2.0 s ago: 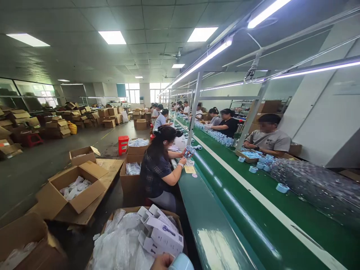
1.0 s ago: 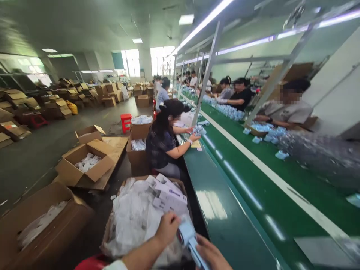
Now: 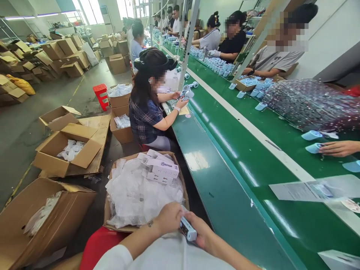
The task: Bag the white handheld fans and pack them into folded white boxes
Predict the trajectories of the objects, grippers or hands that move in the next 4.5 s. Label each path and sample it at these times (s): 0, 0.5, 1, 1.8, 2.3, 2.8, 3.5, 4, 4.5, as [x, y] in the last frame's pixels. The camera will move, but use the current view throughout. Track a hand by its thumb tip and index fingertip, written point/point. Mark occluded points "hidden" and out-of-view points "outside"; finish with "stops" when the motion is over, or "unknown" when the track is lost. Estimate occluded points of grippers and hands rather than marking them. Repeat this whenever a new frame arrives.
pale blue-white handheld fan: [187, 227] [150, 195] [150, 197] [254, 181] [266, 201] [269, 182] [273, 161] hidden hidden
translucent plastic bag: [183, 213] [153, 195] [151, 197] [259, 181] [267, 203] [270, 183] [273, 161] hidden hidden
folded white box: [164, 170] [164, 170] [167, 172] [229, 192] [248, 198] [247, 201] [268, 161] hidden hidden
left hand: [179, 213]/[180, 216] [153, 198]/[148, 193] [140, 197]/[142, 200] [236, 184]/[247, 185] [249, 195]/[260, 194] [247, 204]/[248, 202] [251, 186]/[250, 189] [179, 199]/[179, 203] [147, 194]/[145, 194]
right hand: [180, 213]/[184, 217] [153, 181]/[155, 183] [160, 165]/[158, 163] [264, 188]/[254, 183] [255, 193]/[251, 186] [233, 206]/[249, 191] [266, 167]/[282, 162] unknown

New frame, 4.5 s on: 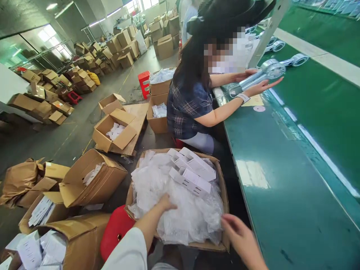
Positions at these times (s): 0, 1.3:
left hand: [171, 195]/[168, 195] [168, 210]/[172, 205]
right hand: [210, 216]/[210, 215] [184, 220]/[185, 220]

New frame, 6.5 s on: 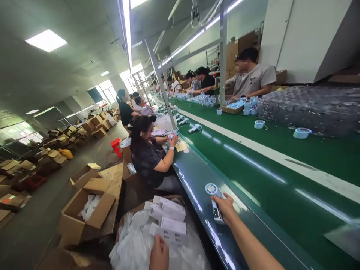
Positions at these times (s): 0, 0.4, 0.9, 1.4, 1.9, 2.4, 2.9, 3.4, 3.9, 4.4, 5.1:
pale blue-white handheld fan: [215, 202] outside outside outside outside outside outside outside outside [146, 264] [129, 259]
translucent plastic bag: [159, 235] [175, 262] outside outside [190, 268] outside outside outside outside [148, 267] [131, 257]
left hand: [167, 233]/[166, 231] [187, 242]/[184, 242] [188, 261]/[179, 262] outside outside outside outside outside outside [146, 262]/[151, 256] [126, 264]/[122, 268]
right hand: [210, 195]/[221, 192] outside/[194, 257] outside outside outside outside outside outside unknown

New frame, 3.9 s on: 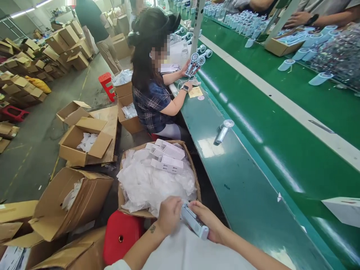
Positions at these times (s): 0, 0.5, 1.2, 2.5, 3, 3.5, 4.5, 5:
pale blue-white handheld fan: [176, 201] [157, 188] [137, 182] [282, 183] [287, 172] [272, 166] [282, 176] [344, 142]
translucent plastic bag: [188, 215] [159, 190] [138, 181] [285, 185] [291, 174] [275, 168] [282, 176] [344, 142]
folded white box: [168, 165] [168, 165] [168, 165] [265, 187] [278, 189] [277, 186] [293, 188] [342, 146]
left hand: [183, 204]/[186, 206] [158, 188]/[158, 182] [136, 186]/[131, 187] [260, 184]/[259, 178] [281, 173]/[256, 155] [270, 167]/[250, 153] [295, 210]/[287, 197] [214, 183]/[206, 183]

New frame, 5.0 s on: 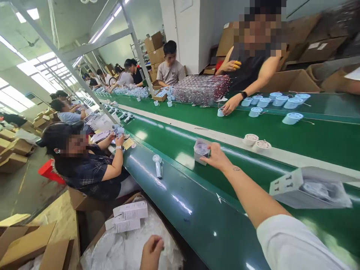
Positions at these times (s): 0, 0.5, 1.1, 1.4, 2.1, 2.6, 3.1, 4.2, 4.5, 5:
folded white box: [202, 152] [228, 150] stops
pale blue-white handheld fan: [158, 166] [158, 166] [158, 166] [158, 166] [149, 246] outside outside outside outside outside
left hand: [164, 241]/[162, 245] outside outside outside outside outside outside outside outside outside
right hand: [201, 158]/[207, 149] [175, 173]/[179, 168] [123, 219]/[124, 218] [140, 186]/[144, 180] [143, 248]/[147, 241] outside outside outside outside [123, 228]/[115, 225]

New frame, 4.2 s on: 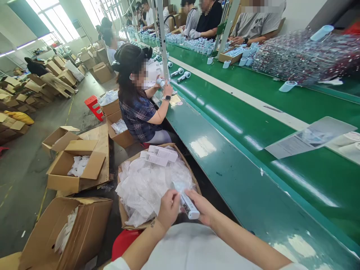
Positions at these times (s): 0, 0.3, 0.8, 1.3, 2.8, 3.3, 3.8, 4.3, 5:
pale blue-white handheld fan: [186, 202] [171, 196] [152, 190] [153, 178] [270, 173] [265, 175] [272, 175] [268, 162] [263, 148]
translucent plastic bag: [181, 194] [172, 196] [153, 189] [154, 177] [274, 175] [269, 177] [274, 176] [269, 162] [265, 147]
folded white box: [155, 158] [155, 158] [156, 159] [168, 159] [241, 175] [243, 176] [250, 178] [243, 163] [254, 151]
left hand: [176, 194]/[178, 197] [163, 189]/[164, 194] [147, 193]/[147, 194] [141, 180]/[143, 182] [264, 160]/[269, 161] [251, 168]/[259, 166] [274, 176]/[280, 169] [255, 174]/[253, 162] [258, 162]/[261, 161]
right hand: [182, 191]/[186, 196] [176, 193]/[183, 197] [161, 158]/[153, 154] [171, 156]/[163, 154] [247, 186]/[258, 168] [250, 186]/[259, 173] [247, 179]/[257, 165] [249, 179]/[261, 166] [264, 159]/[278, 145]

